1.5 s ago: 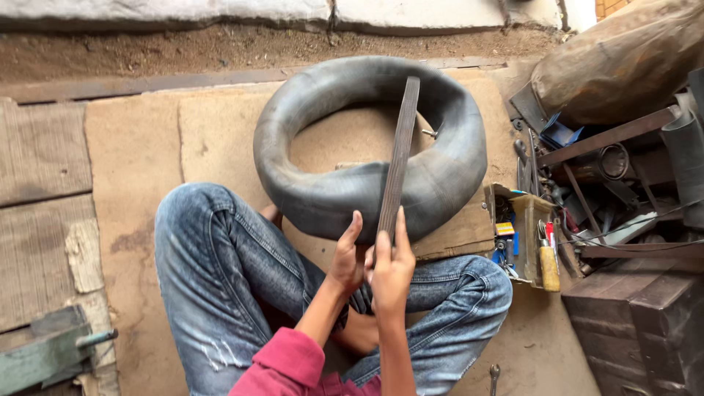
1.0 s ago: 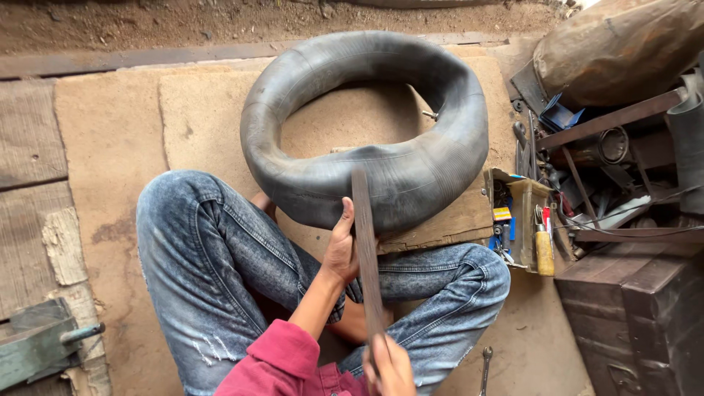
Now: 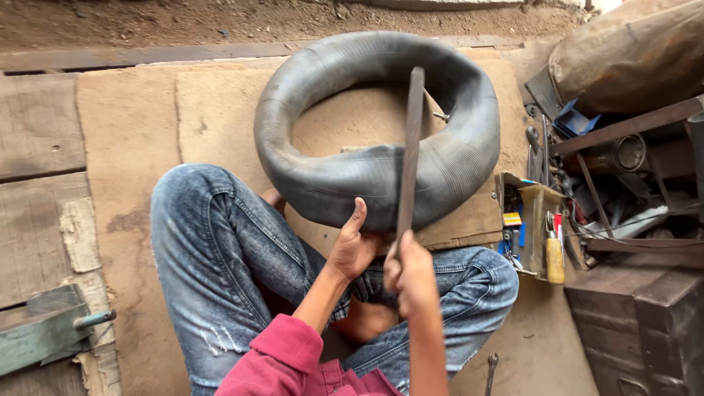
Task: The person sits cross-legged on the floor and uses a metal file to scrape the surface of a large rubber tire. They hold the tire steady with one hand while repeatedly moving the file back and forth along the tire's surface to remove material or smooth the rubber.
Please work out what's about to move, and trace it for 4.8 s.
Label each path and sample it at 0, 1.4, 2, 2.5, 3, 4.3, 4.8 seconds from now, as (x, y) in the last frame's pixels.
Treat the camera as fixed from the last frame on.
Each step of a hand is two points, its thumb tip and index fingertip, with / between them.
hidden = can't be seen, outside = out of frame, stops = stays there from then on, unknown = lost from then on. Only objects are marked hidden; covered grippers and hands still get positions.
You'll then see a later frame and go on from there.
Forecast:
long metal file: (410, 163) (416, 151) (421, 167) (397, 248) (399, 274) (413, 249) (418, 149)
left hand: (359, 199)/(391, 194) (360, 204)/(392, 221) (375, 207)/(403, 204) (370, 202)/(400, 204) (364, 199)/(393, 193) (361, 203)/(390, 192) (375, 206)/(403, 222)
right hand: (411, 234)/(397, 258) (409, 221)/(397, 247) (413, 238)/(397, 259) (394, 320)/(381, 344) (403, 346)/(391, 349) (409, 330)/(399, 329) (412, 231)/(398, 251)

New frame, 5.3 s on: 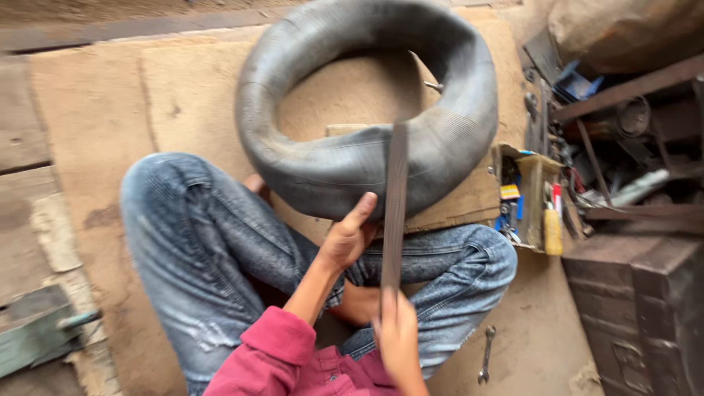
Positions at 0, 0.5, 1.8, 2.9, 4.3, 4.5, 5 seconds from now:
long metal file: (394, 218) (383, 256) (388, 233) (394, 150) (410, 136) (403, 187) (408, 144)
left hand: (370, 194)/(385, 186) (355, 189)/(382, 192) (355, 189)/(380, 184) (378, 204)/(388, 198) (375, 211)/(387, 210) (373, 208)/(381, 203) (378, 211)/(389, 209)
right hand: (388, 295)/(380, 303) (391, 325)/(379, 325) (393, 310)/(382, 332) (406, 240)/(398, 254) (410, 208)/(394, 227) (402, 273)/(390, 285) (404, 214)/(392, 235)

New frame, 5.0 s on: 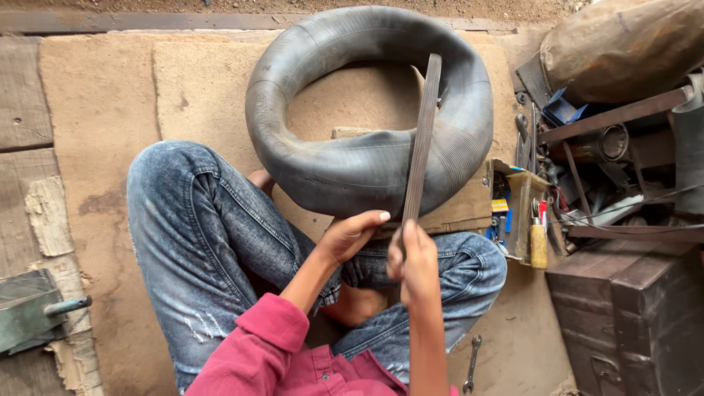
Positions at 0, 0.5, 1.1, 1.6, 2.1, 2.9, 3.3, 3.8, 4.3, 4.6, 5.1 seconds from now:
long metal file: (420, 152) (401, 259) (402, 260) (418, 169) (430, 275) (416, 261) (414, 261) (416, 257) (417, 260) (409, 263) (394, 170)
gray rubber tire inner tube: (370, 113) (367, 106) (366, 112) (368, 109) (367, 112) (385, 113) (385, 113) (385, 112) (386, 116) (382, 118) (372, 115)
left hand: (384, 215)/(395, 214) (382, 213)/(394, 209) (380, 212)/(388, 209) (383, 212)/(383, 212) (384, 213)/(389, 209) (355, 204)/(354, 198) (392, 228)/(374, 115) (374, 201)/(385, 146) (395, 208)/(384, 154) (389, 196)/(387, 166) (374, 194)/(376, 174)
right hand: (411, 220)/(399, 241) (398, 339)/(386, 338) (397, 336)/(390, 346) (413, 262)/(401, 274) (425, 355)/(411, 364) (415, 341)/(403, 350) (414, 339)/(403, 349) (415, 336)/(403, 346) (416, 340)/(403, 349) (415, 342)/(403, 353) (402, 258)/(391, 279)

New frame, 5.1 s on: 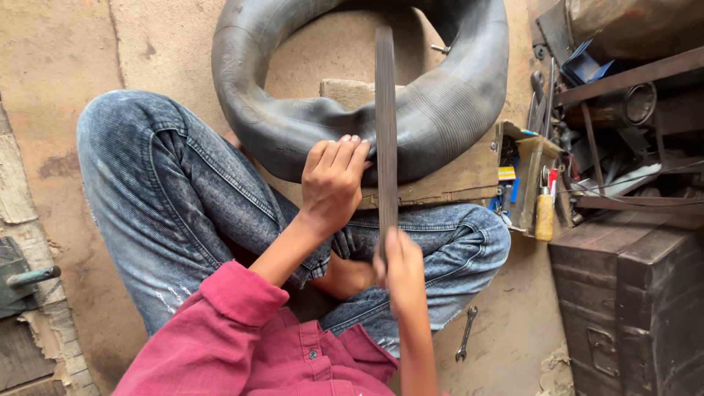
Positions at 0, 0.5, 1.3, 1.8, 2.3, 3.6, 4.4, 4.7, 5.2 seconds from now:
long metal file: (386, 137) (388, 178) (409, 91) (409, 109) (382, 160) (381, 136) (416, 109) (381, 219) (379, 188)
gray rubber tire inner tube: (360, 70) (354, 70) (363, 69) (365, 68) (354, 67) (355, 61) (353, 75) (349, 69) (376, 61)
left hand: (363, 163)/(365, 140) (352, 168)/(363, 143) (356, 168)/(364, 148) (357, 173)/(366, 152) (360, 171)/(363, 154) (356, 174)/(360, 156) (364, 183)/(364, 169) (359, 178)/(361, 162) (361, 176)/(360, 160)
right hand: (392, 232)/(380, 254) (397, 265)/(385, 289) (396, 194)/(381, 212) (393, 194)/(376, 212) (381, 244)/(365, 268) (380, 223)/(396, 193) (397, 200)/(411, 174) (380, 297)/(392, 267) (368, 273)/(386, 243)

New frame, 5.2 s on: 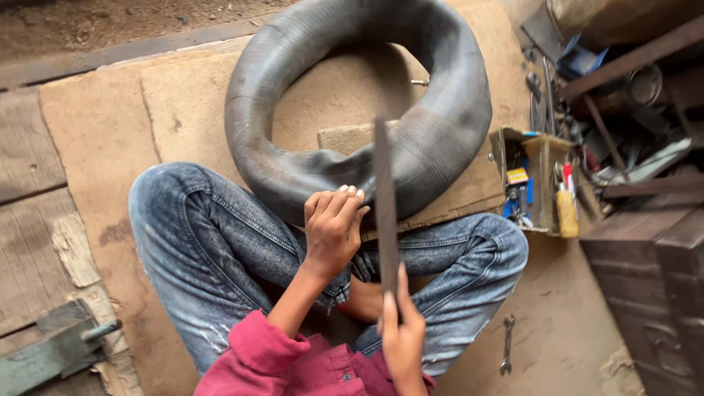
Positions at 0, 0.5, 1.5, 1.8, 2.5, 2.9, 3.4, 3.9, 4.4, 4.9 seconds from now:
long metal file: (386, 215) (392, 130) (372, 174) (384, 156) (377, 211) (390, 126) (378, 139) (416, 208) (409, 200) (412, 212)
left hand: (365, 208)/(361, 193) (361, 208)/(359, 195) (363, 210)/(362, 196) (364, 209)/(362, 196) (363, 210)/(361, 198) (362, 210)/(363, 202) (359, 215)/(363, 202) (384, 232)/(344, 152) (373, 204)/(355, 158) (362, 194)/(361, 175)
right hand: (387, 298)/(401, 266) (391, 216)/(402, 187) (392, 253)/(401, 224) (391, 241)/(403, 212) (387, 287)/(398, 256) (397, 202)/(409, 176) (390, 217)/(401, 188) (418, 280)/(427, 252) (413, 277)/(423, 250) (411, 297)/(424, 266)

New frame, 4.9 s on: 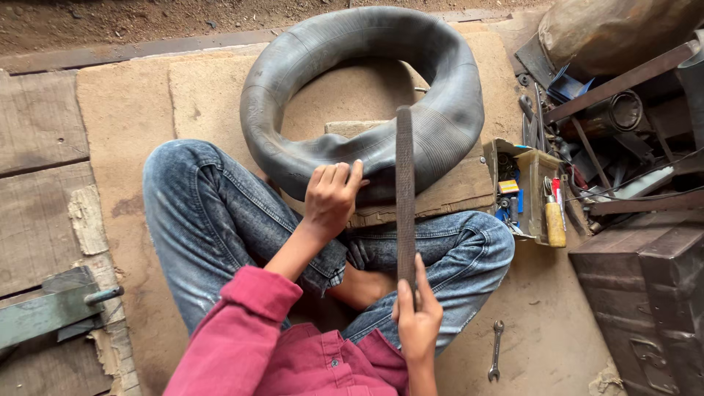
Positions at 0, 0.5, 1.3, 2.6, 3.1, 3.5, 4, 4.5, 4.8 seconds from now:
long metal file: (405, 204) (376, 163) (385, 124) (390, 133) (386, 108) (372, 154) (374, 209) (375, 224) (392, 133)
left hand: (358, 180)/(358, 162) (353, 183)/(357, 172) (357, 183)/(357, 175) (359, 187)/(360, 180) (362, 188)/(361, 184) (355, 190)/(362, 184) (358, 193)/(362, 182) (356, 193)/(361, 184) (366, 197)/(365, 190)
right hand: (400, 285)/(414, 257) (382, 240)/(395, 209) (385, 206)/(399, 180) (386, 212)/(400, 185) (387, 174)/(399, 147) (386, 229)/(396, 201) (383, 274)/(392, 247) (381, 295)/(392, 266) (387, 206)/(397, 184)

